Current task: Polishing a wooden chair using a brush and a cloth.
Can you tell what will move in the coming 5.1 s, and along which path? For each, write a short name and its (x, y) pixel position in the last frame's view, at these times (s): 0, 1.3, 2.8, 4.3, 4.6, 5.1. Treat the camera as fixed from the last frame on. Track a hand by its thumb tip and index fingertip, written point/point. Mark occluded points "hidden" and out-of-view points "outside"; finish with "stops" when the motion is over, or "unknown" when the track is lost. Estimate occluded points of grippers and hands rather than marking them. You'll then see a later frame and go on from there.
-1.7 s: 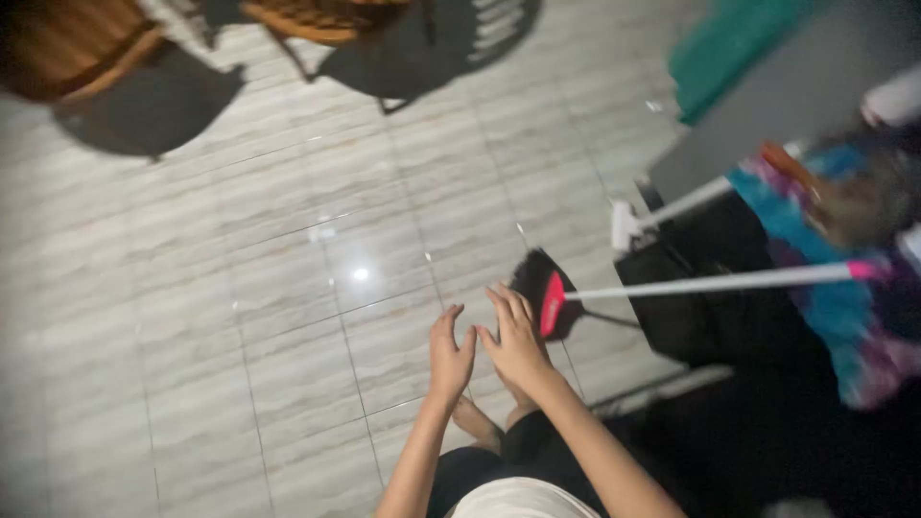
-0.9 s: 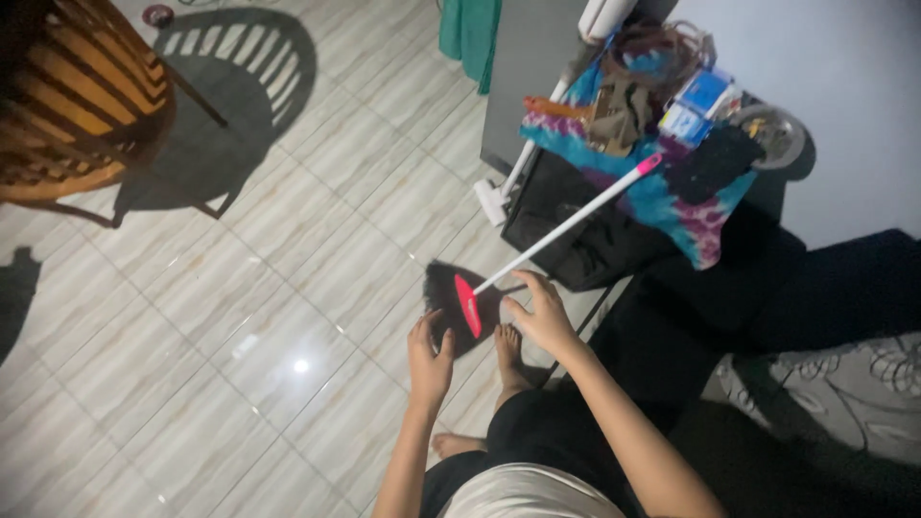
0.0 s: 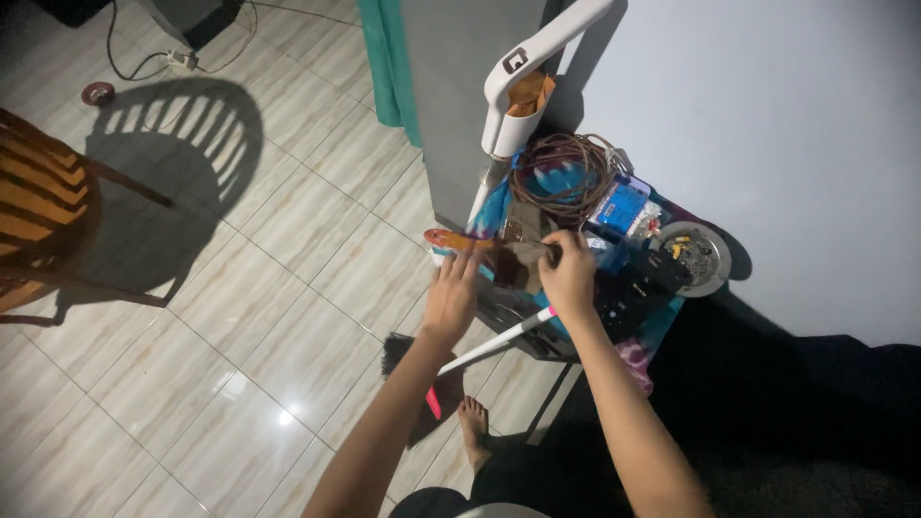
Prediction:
wide paintbrush with orange handle: (486, 252) (267, 405) outside outside outside outside
wooden armchair with curved slatted back: (40, 216) (40, 216) (40, 216) (22, 231) (13, 223) outside
brown cloth: (532, 242) (602, 253) hidden hidden hidden hidden
left hand: (469, 281)/(478, 246) (349, 400)/(355, 398) (15, 326)/outside outside outside outside
right hand: (544, 253)/(549, 240) (385, 393)/(379, 370) (56, 287)/(73, 278) (36, 136)/(67, 119) (42, 134)/(70, 115) (44, 144)/(71, 126)

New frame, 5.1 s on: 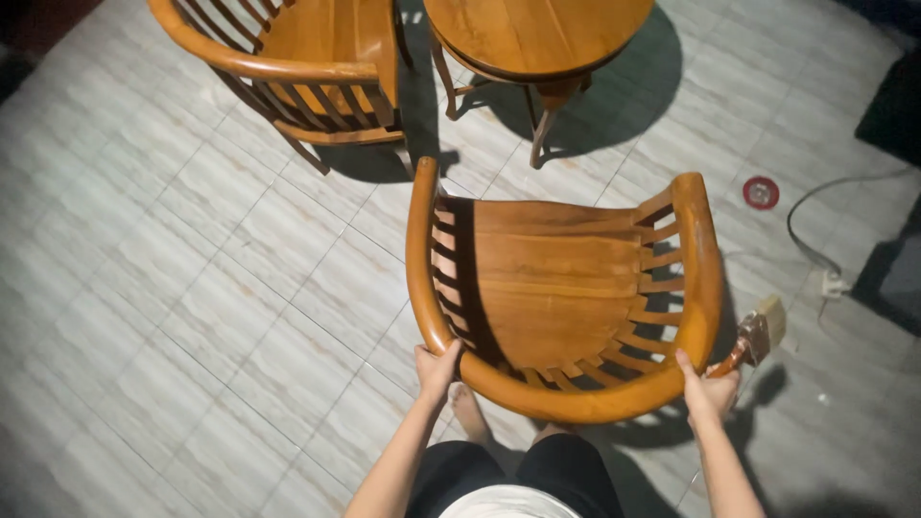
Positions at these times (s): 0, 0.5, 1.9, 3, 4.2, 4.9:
wide paintbrush with orange handle: (751, 340) (710, 359) (707, 348) outside (729, 323) (617, 313)
wooden armchair with curved slatted back: (558, 291) (528, 302) (502, 280) (694, 296) (531, 292) (493, 286)
left hand: (459, 339)/(435, 346) (427, 346)/(402, 353) (610, 385)/(592, 341) (817, 411)/(835, 400) (618, 332)/(615, 319) (556, 401)/(530, 367)
right hand: (677, 353)/(713, 370) (648, 380)/(677, 391) (725, 353)/(727, 345) outside (779, 327)/(768, 336) (644, 286)/(641, 289)

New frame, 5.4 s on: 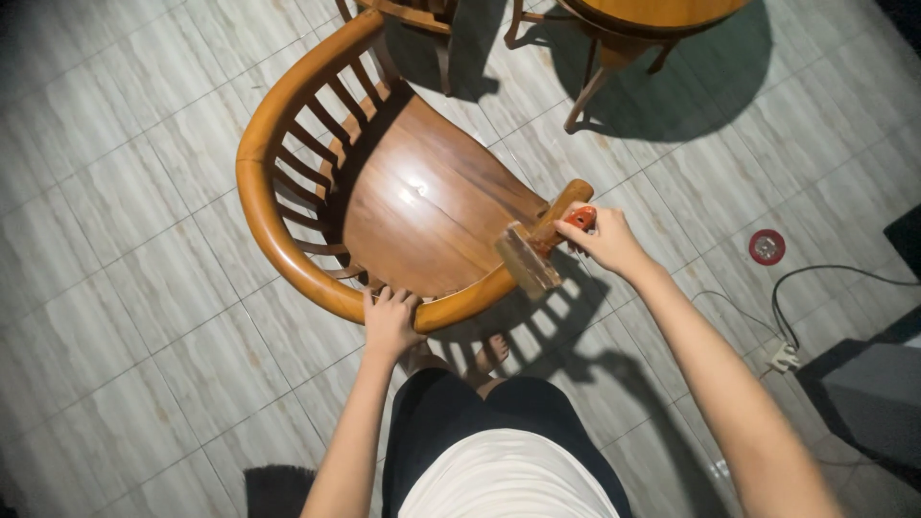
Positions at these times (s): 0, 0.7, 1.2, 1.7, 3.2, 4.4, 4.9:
wide paintbrush with orange handle: (541, 250) (588, 209) (564, 243) (498, 300) (317, 376) (277, 350) (303, 262)
wooden armchair with curved slatted back: (403, 201) (405, 203) (408, 210) (408, 221) (436, 221) stops
left hand: (421, 338)/(417, 303) (423, 341)/(419, 305) (429, 344)/(424, 308) (421, 359)/(424, 319) (310, 378)/(307, 350) (327, 344)/(337, 324) (334, 314)/(346, 299)
right hand: (560, 223)/(564, 225) (583, 200)/(595, 199) (571, 228)/(584, 222) (498, 305)/(514, 300) (316, 353)/(327, 355) (272, 342)/(287, 340) (303, 246)/(317, 249)

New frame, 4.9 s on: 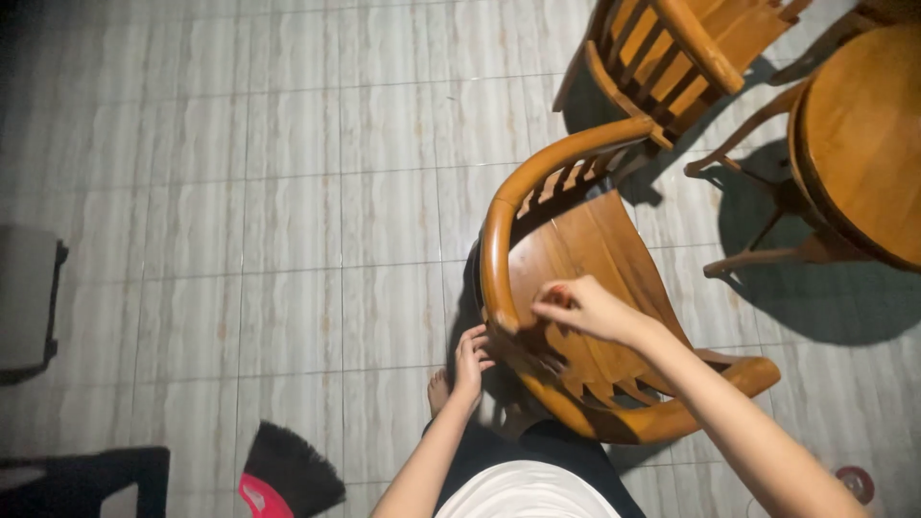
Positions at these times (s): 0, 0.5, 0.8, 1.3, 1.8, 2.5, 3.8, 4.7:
wide paintbrush with orange handle: (524, 325) (522, 229) (523, 274) (528, 222) (548, 181) (623, 133) (609, 153) (525, 264)
left hand: (470, 336)/(483, 326) (474, 333)/(479, 323) (462, 322)/(475, 323) (510, 295)/(473, 262) (515, 294)/(481, 258) (510, 289)/(479, 252) (502, 292)/(470, 258) (483, 279)/(466, 267)
right hand: (536, 314)/(540, 320) (536, 234)/(532, 231) (537, 262)/(535, 262) (549, 213)/(546, 215) (571, 175)/(567, 179) (659, 128)/(653, 132) (629, 157)/(621, 158) (558, 248)/(543, 255)

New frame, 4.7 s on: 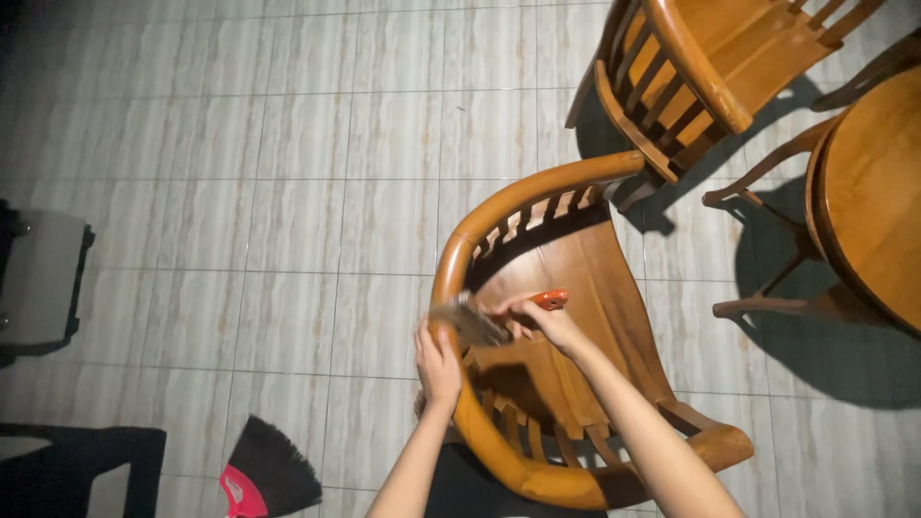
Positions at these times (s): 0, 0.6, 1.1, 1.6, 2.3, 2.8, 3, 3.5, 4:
wide paintbrush with orange handle: (485, 317) (486, 349) (459, 452) outside outside outside outside (763, 504) (782, 496)
wooden armchair with curved slatted back: (558, 331) (559, 333) (537, 360) (528, 383) (591, 370) (621, 374) (622, 366) (642, 392) (626, 364)
left hand: (440, 329)/(426, 314) (437, 332)/(456, 331) (452, 353)/(461, 342) (455, 372)/(445, 347) (473, 344)/(459, 328) (503, 382)/(456, 369) (516, 398)/(470, 394) (544, 422)/(521, 404) (529, 412)/(488, 392)
right hand: (520, 303)/(505, 307) (515, 358)/(506, 366) (476, 464)/(478, 462) outside outside outside (753, 513)/(742, 514) (772, 492)/(764, 489) (788, 489)/(787, 486)

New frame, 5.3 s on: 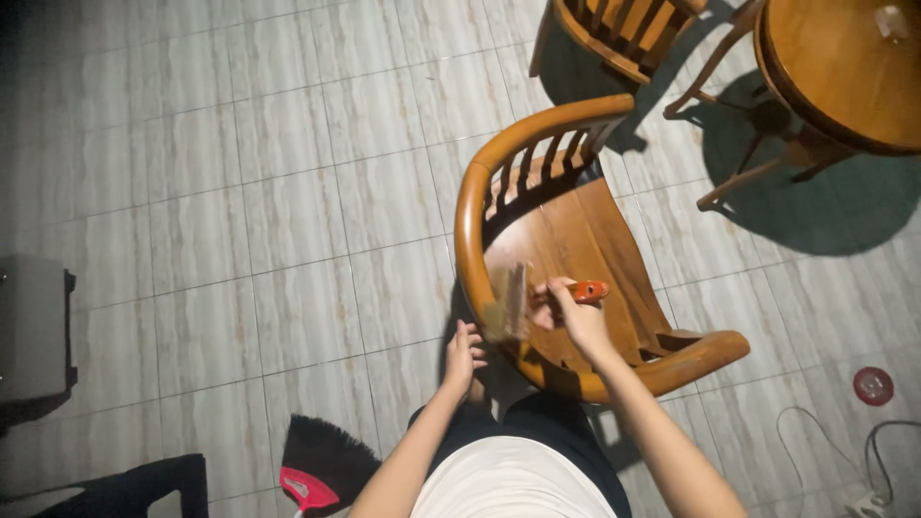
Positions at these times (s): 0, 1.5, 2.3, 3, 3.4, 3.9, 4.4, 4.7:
wide paintbrush with orange handle: (525, 299) (477, 178) (500, 123) (559, 101) (595, 95) (521, 134) (481, 235) (487, 273)
wooden armchair with curved slatted back: (568, 259) (547, 225) (565, 162) (605, 129) (612, 124) (612, 145) (557, 219) (551, 224)
left hand: (461, 322)/(477, 324) (483, 277)/(432, 248) (465, 255)/(425, 228) (465, 249)/(425, 222) (463, 255)/(422, 228) (466, 250)/(429, 233) (448, 285)/(451, 288) (455, 312)/(455, 307)
right hand: (557, 281)/(543, 294) (490, 167)/(484, 180) (509, 118)/(504, 121) (572, 104)/(569, 104) (600, 100)/(595, 101) (535, 151)/(520, 140) (497, 243)/(491, 238) (518, 289)/(505, 282)

